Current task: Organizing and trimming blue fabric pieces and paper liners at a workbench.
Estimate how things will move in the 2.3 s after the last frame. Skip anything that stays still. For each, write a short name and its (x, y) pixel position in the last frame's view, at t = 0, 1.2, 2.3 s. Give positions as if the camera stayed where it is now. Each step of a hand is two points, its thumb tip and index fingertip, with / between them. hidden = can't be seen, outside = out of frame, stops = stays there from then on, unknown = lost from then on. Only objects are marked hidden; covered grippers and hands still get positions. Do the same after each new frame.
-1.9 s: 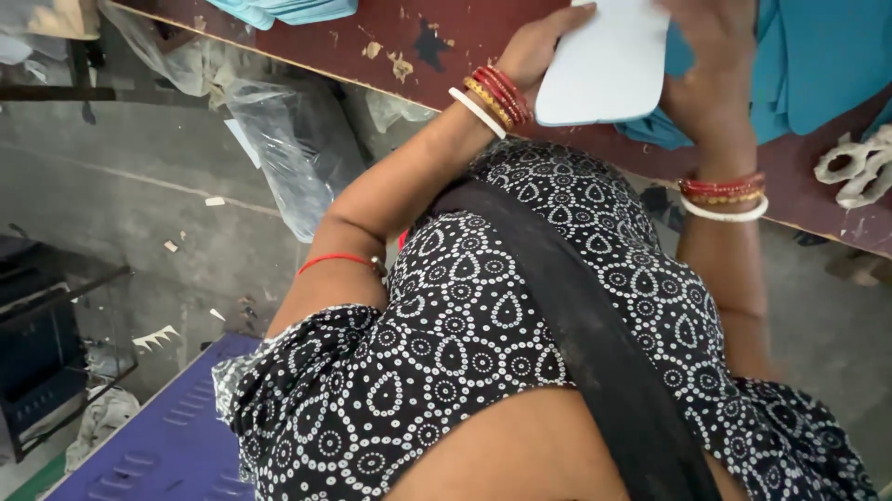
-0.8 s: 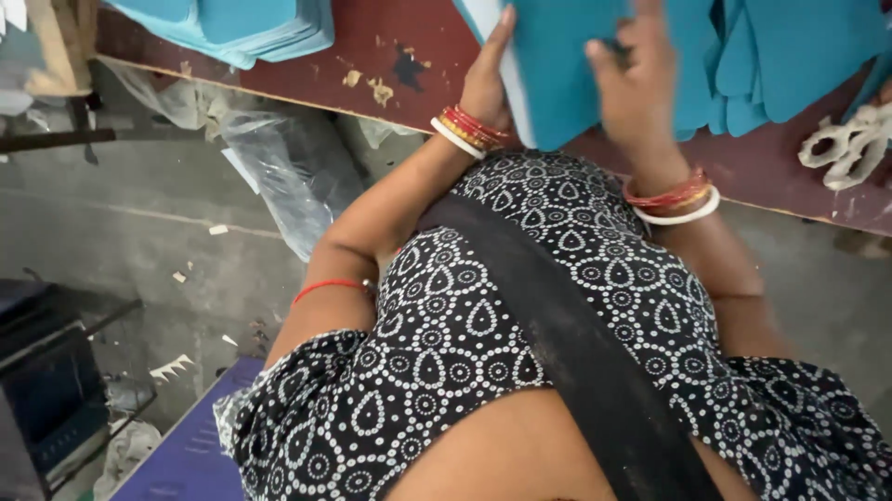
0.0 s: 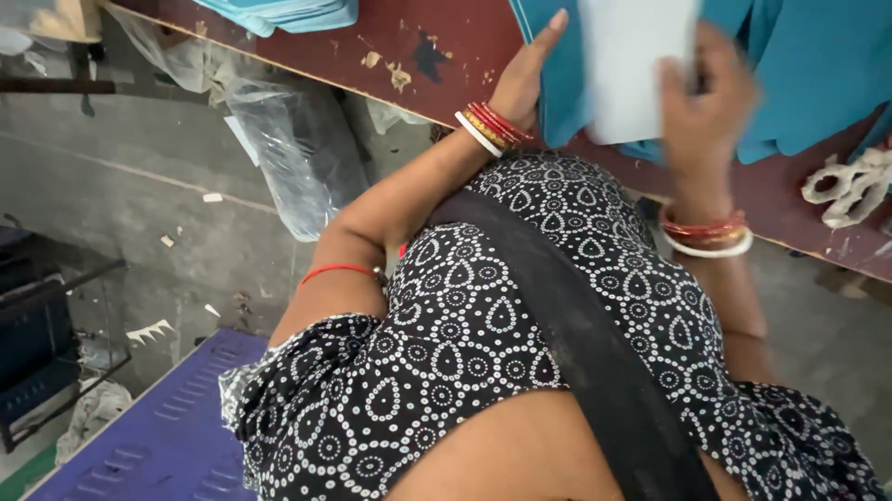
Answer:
stack of blue fabric pieces and white liners: (560, 70) (601, 73) (601, 70)
white paper liner: (638, 67) (605, 70) (604, 67)
left hand: (561, 23)/(595, 24) (599, 43)/(623, 37) (596, 73)/(627, 34)
right hand: (675, 67)/(689, 28) (616, 76)/(667, 23) (750, 66)/(808, 17)

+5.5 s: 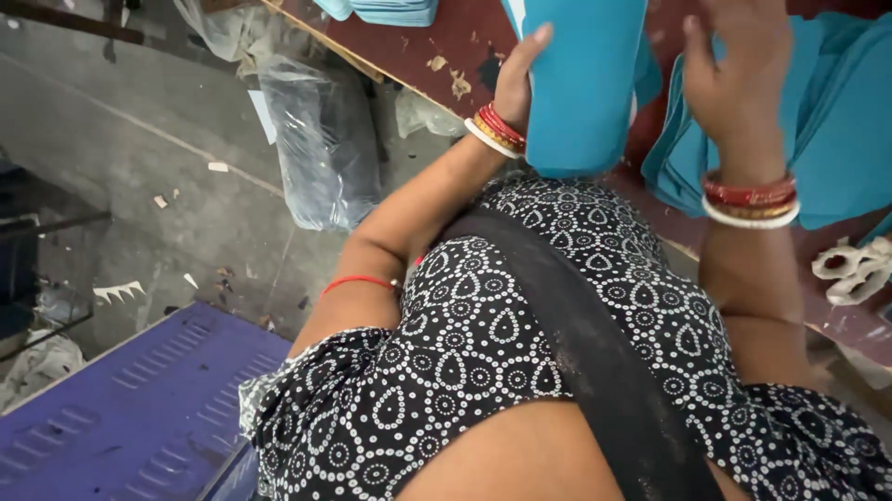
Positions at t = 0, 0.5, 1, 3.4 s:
stack of blue fabric pieces and white liners: (581, 84) (581, 104) (572, 106) (584, 101)
left hand: (538, 24)/(603, 26) (575, 81)/(608, 82) (563, 70)/(588, 72) (544, 37)/(563, 49)

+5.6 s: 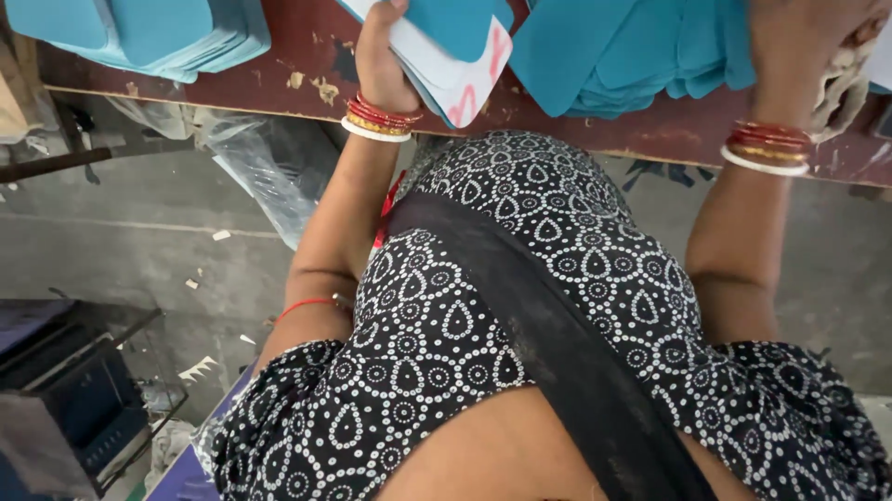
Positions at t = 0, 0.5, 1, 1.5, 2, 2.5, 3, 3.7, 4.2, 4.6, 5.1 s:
stack of blue fabric pieces and white liners: (446, 49) (458, 62) (506, 64) (509, 45) (495, 56) (510, 63) (497, 54) (493, 48) (500, 54) (504, 49) (468, 41)
white paper liner: hidden hidden hidden hidden hidden hidden hidden outside (518, 13) (517, 42) hidden
left hand: (398, 4)/outside (425, 34)/(455, 20) (486, 37)/(499, 16) (505, 31)/(514, 5) (444, 2)/(504, 2) (481, 25)/(513, 13) (449, 14)/(478, 2) (446, 9)/(466, 2) (465, 7)/outside (465, 15)/(486, 1) (432, 25)/outside

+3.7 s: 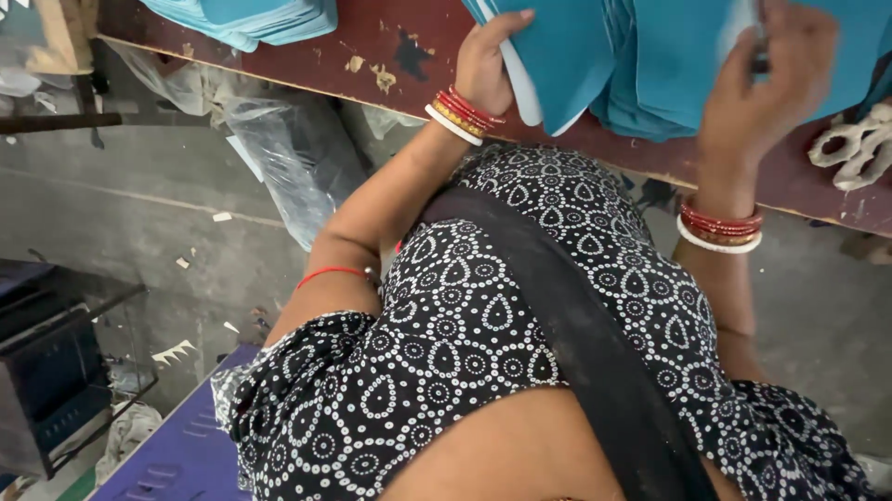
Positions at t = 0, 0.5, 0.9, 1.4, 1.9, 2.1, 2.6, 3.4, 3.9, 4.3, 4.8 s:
stack of blue fabric pieces and white liners: (557, 58) (564, 66) (570, 61) (531, 49) (579, 67) (575, 63) (581, 65) (525, 54) (574, 69) stops
white paper liner: (742, 31) (597, 27) (584, 57) hidden hidden hidden hidden hidden hidden hidden hidden
left hand: (520, 13)/(540, 10) (540, 14)/(563, 7) (540, 22)/(560, 12) (500, 27)/outside (564, 38)/(587, 24) (550, 40)/(562, 17) (549, 24)/(570, 14) (507, 39)/(507, 7) (561, 44)/(584, 37) (571, 63)/(582, 51) (554, 63)/(567, 53)
right hand: (728, 39)/(751, 4) (611, 67)/(614, 54) (850, 24)/(842, 31) (665, 38)/(684, 20) (611, 62)/outside (606, 68)/(636, 21) (780, 14)/outside (635, 52)/(666, 4) (574, 81)/(608, 19) (579, 90)/(613, 25) (591, 81)/(618, 27)

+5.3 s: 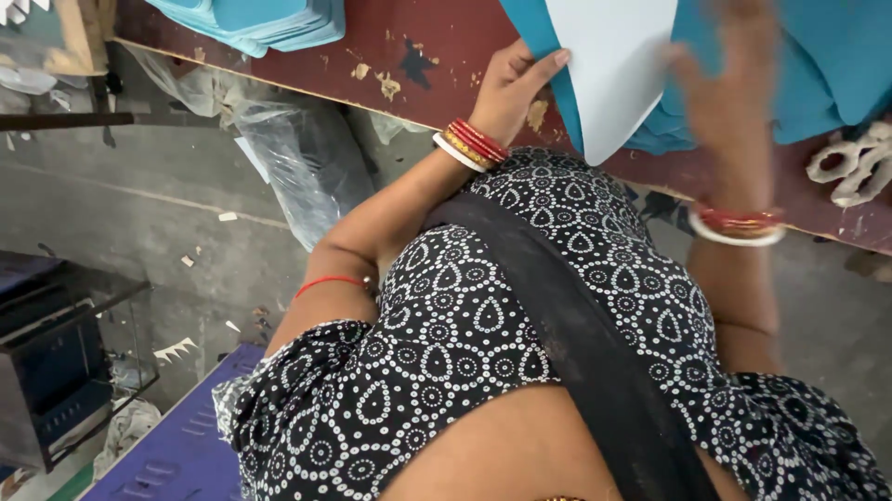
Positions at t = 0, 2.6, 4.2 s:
stack of blue fabric pieces and white liners: (599, 72) (622, 58) hidden
left hand: (558, 56)/(571, 47) outside unknown
right hand: (686, 54)/(729, 9) (629, 34)/(649, 12) outside

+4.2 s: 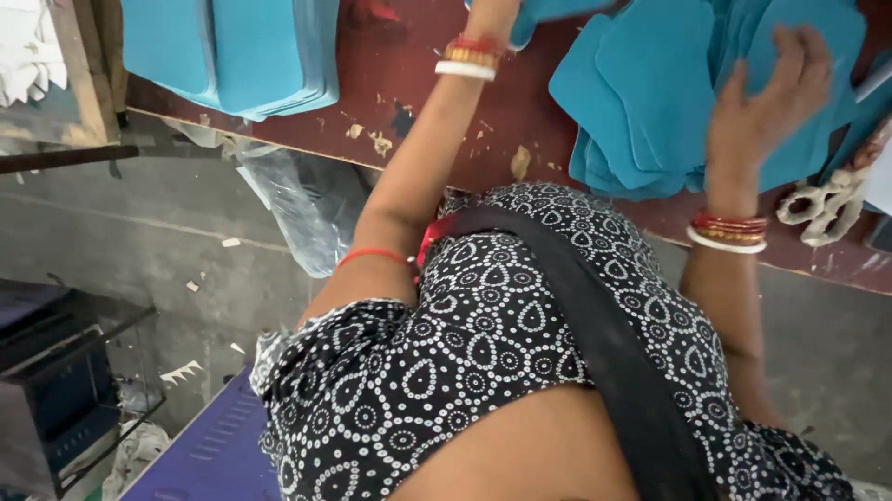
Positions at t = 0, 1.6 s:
right hand: (732, 71)/(769, 28) (745, 86)/(795, 44)

